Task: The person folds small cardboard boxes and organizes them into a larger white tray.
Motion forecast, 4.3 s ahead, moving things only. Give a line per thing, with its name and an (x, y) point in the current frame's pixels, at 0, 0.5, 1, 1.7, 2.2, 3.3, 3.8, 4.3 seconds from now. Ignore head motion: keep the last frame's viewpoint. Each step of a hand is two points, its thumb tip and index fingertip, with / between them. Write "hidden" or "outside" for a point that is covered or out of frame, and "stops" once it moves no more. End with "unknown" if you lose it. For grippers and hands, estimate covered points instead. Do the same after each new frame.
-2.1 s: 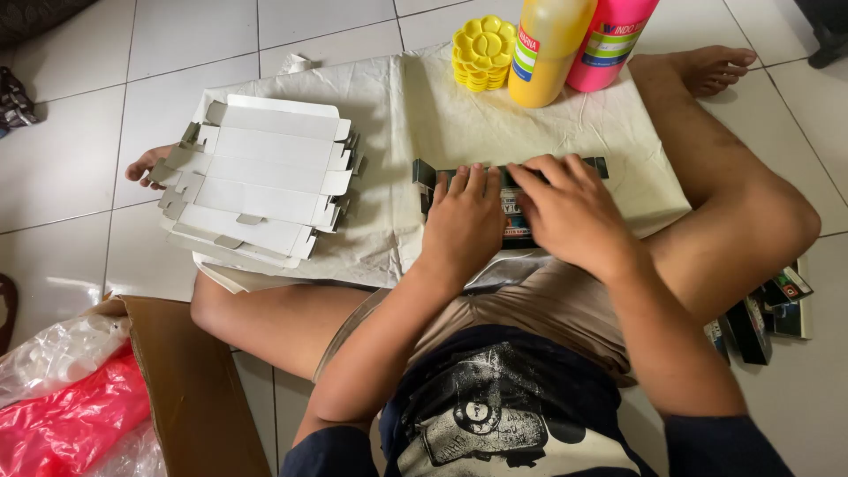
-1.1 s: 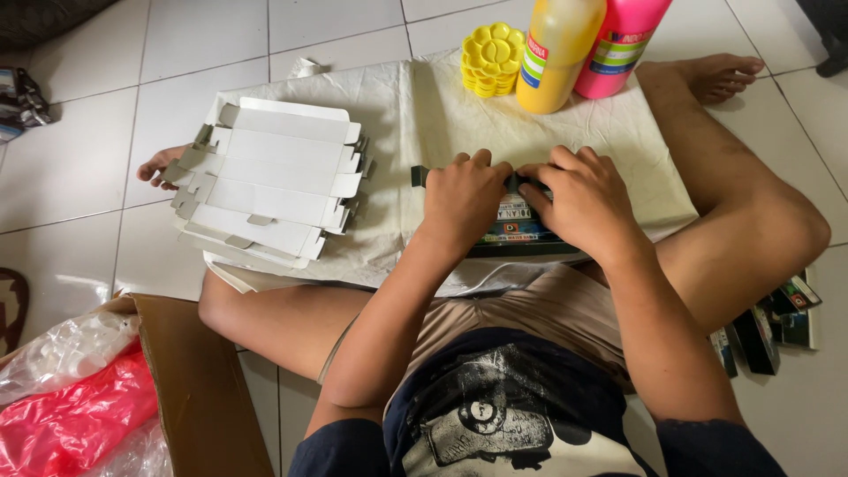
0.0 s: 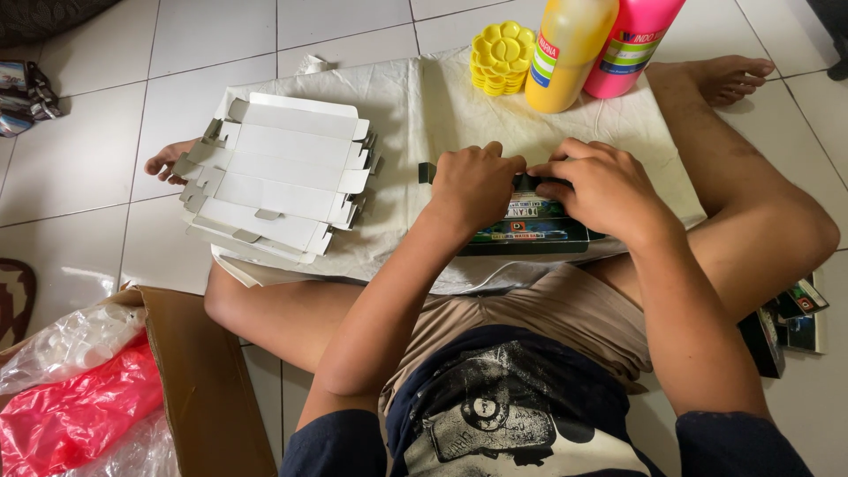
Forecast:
left hand: (503, 181)/(514, 171) (500, 188)/(515, 175) (486, 187)/(514, 174) (466, 188)/(498, 186) (463, 193)/(506, 181) (492, 178)/(513, 167) (509, 187)/(516, 168) (514, 185)/(517, 170)
right hand: (535, 192)/(535, 179) (548, 191)/(546, 174) (569, 189)/(553, 174) (584, 178)/(573, 168) (584, 179)/(580, 176) (555, 186)/(560, 174) (537, 190)/(548, 173) (537, 190)/(550, 174)

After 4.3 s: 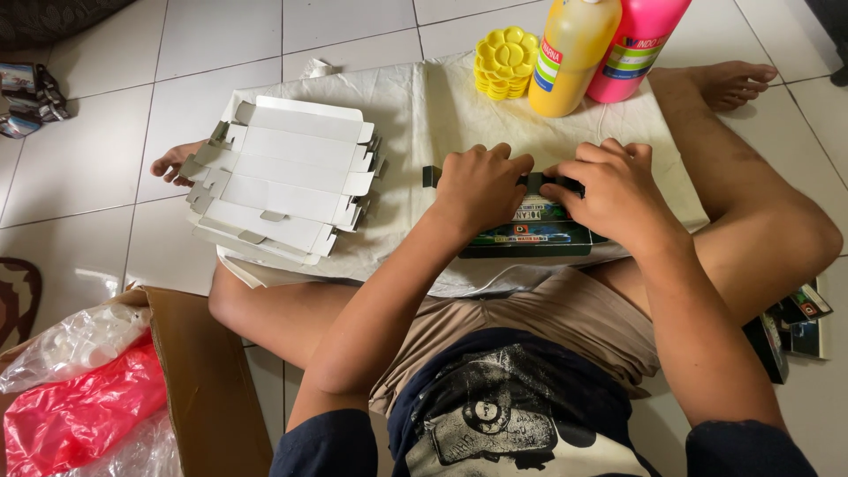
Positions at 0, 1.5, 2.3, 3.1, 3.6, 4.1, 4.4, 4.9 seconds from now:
dark green printed cardboard box with white interior: (526, 213) (527, 188) (541, 167) (516, 222) (505, 228) stops
left hand: (517, 188)/(520, 173) (507, 156)/(516, 178) (472, 172)/(495, 113) (474, 191)/(454, 153) (472, 184)/(469, 162) (480, 171)/(489, 164) (478, 172)/(484, 167) (477, 159)/(485, 154)
right hand: (540, 193)/(552, 178) (562, 205)/(562, 187) (591, 165)/(648, 77) (550, 155)/(559, 157) (530, 157)/(542, 166) (532, 160)/(547, 175) (522, 160)/(536, 171) (535, 160)/(540, 159)

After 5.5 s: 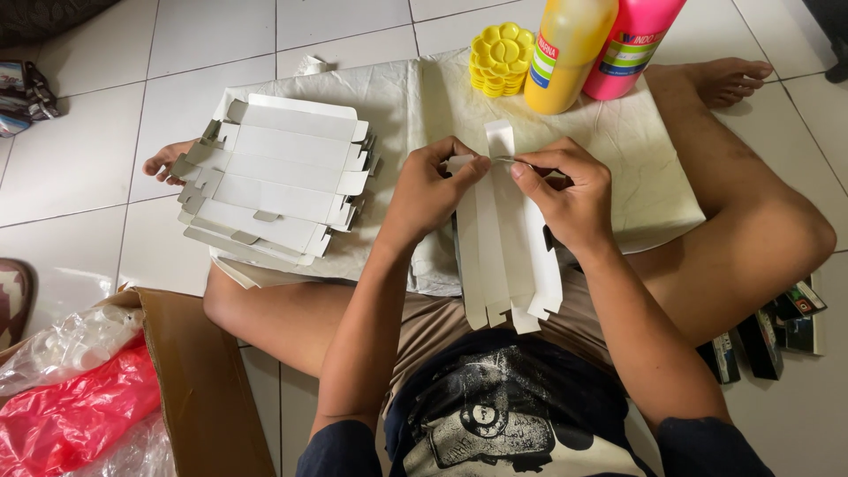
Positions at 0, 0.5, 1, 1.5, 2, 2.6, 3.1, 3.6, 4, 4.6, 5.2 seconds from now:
dark green printed cardboard box with white interior: (506, 236) (513, 233) (512, 243) (499, 240) (465, 246) (511, 214) (455, 199) (471, 217) (453, 212) (462, 145) (500, 185)
left hand: (478, 165)/(478, 172) (472, 156)/(491, 153) (495, 190)/(489, 165) (476, 188)/(480, 170) (456, 170)/(455, 151) (509, 207)/(513, 150) (497, 188)/(495, 147) (501, 203)/(497, 172) (500, 203)/(494, 175) (463, 184)/(452, 178) (474, 179)/(478, 180)
right hand: (515, 159)/(520, 155) (513, 157)/(516, 147) (512, 162)/(511, 159) (509, 163)/(503, 157) (513, 164)/(502, 160) (547, 148)/(547, 148) (516, 167)/(519, 163) (514, 184)/(509, 202) (522, 187)/(523, 210) (530, 171)/(535, 199) (559, 144)/(561, 92)

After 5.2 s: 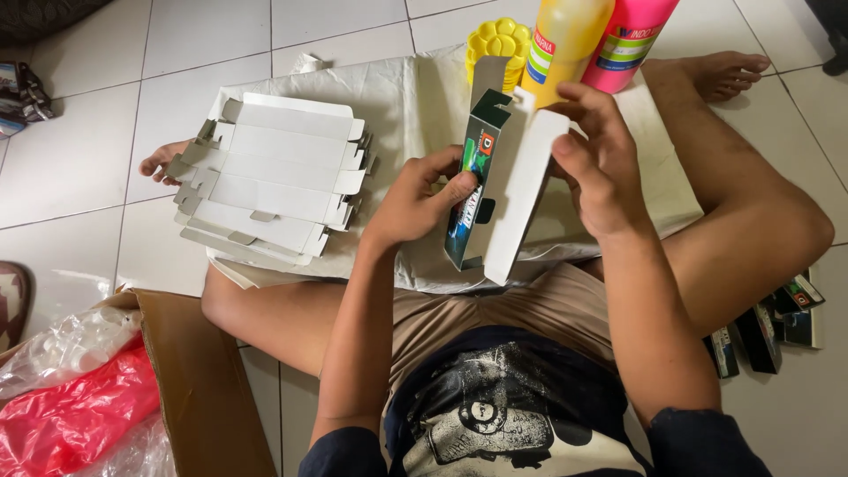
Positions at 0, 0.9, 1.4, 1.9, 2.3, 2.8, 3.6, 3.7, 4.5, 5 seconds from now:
dark green printed cardboard box with white interior: (501, 183) (486, 193) (483, 206) (474, 226) (471, 226) (471, 232) (483, 242) (472, 242) (476, 240) (470, 246)
left hand: (475, 177)/(478, 178) (459, 187)/(453, 110) (469, 200)/(460, 119) (460, 187)/(464, 131) (431, 151)/(463, 132) (442, 158)/(472, 135) (460, 153)/(468, 164) (450, 146)/(483, 149) (456, 151)/(480, 151) (459, 153)/(436, 117)
right hand: (561, 142)/(563, 90) (502, 128)/(499, 123) (484, 143)/(480, 131) (494, 156)/(482, 143) (522, 141)/(512, 140) (518, 149)/(521, 152) (495, 153)/(501, 153) (490, 161)/(492, 162) (485, 158)/(486, 155) (487, 167)/(472, 167)

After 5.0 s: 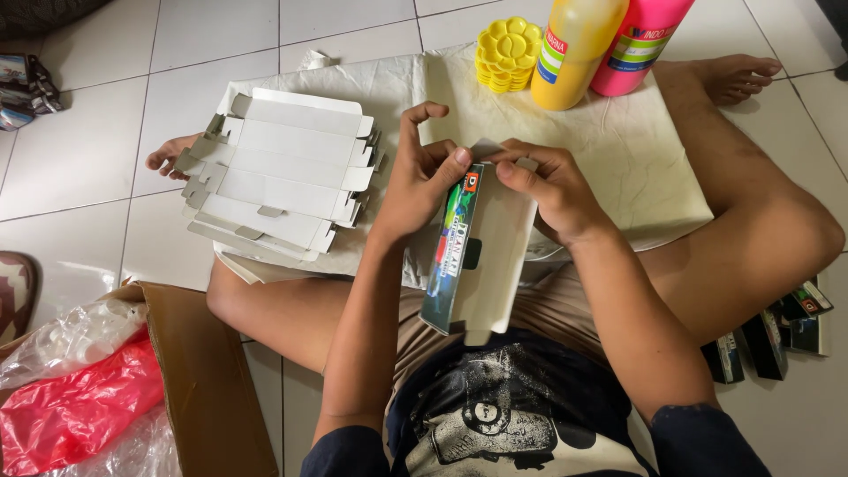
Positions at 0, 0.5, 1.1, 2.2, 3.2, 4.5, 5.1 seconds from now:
dark green printed cardboard box with white interior: (477, 245) (474, 212) (447, 210) (463, 238) (464, 153) (426, 155) (473, 187)
left hand: (468, 152)/(444, 115) (461, 147)/(456, 113) (474, 169)/(483, 141) (493, 214)/(501, 176) (446, 195)/(451, 161) (406, 146)/(431, 148) (462, 170)/(460, 205)
right hand: (495, 166)/(480, 166) (531, 138)/(523, 142) (530, 149)/(528, 139) (515, 191)/(528, 213) (517, 177)/(529, 199) (515, 175)/(526, 205) (524, 114)/(543, 121)

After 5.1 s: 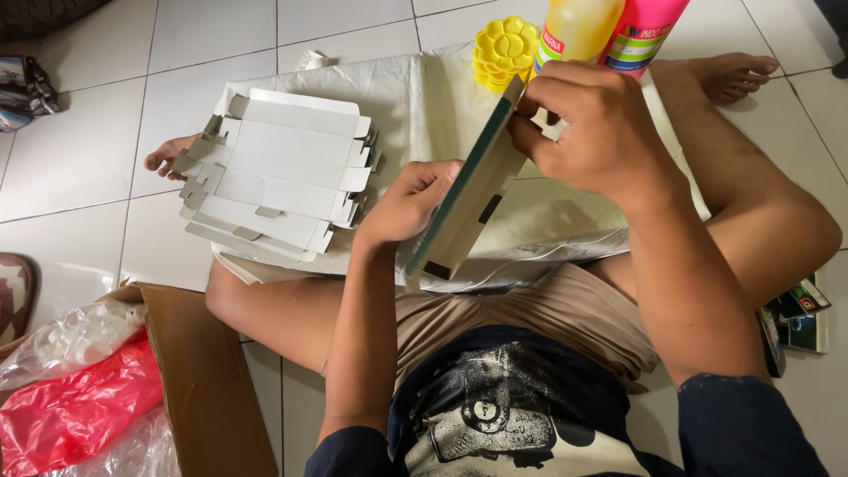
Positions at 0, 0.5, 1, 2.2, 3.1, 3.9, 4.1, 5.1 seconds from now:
dark green printed cardboard box with white interior: (470, 186) (456, 184) (514, 139) (512, 151) (509, 155) (511, 156) (508, 152) (508, 164)
left hand: (459, 169)/(458, 203) (449, 198)/(448, 209) (419, 135)/(418, 150) (439, 161)/(434, 155) (439, 177)/(428, 164) (444, 170)/(426, 168) (436, 163)/(430, 155) (435, 158)/(423, 156)
right hand: (521, 113)/(540, 119) (527, 110)/(549, 135) (590, 135)/(589, 150) (585, 149)/(582, 158) (580, 152)/(581, 160) (585, 152)/(579, 156) (576, 153)/(575, 160) (574, 158)/(618, 129)

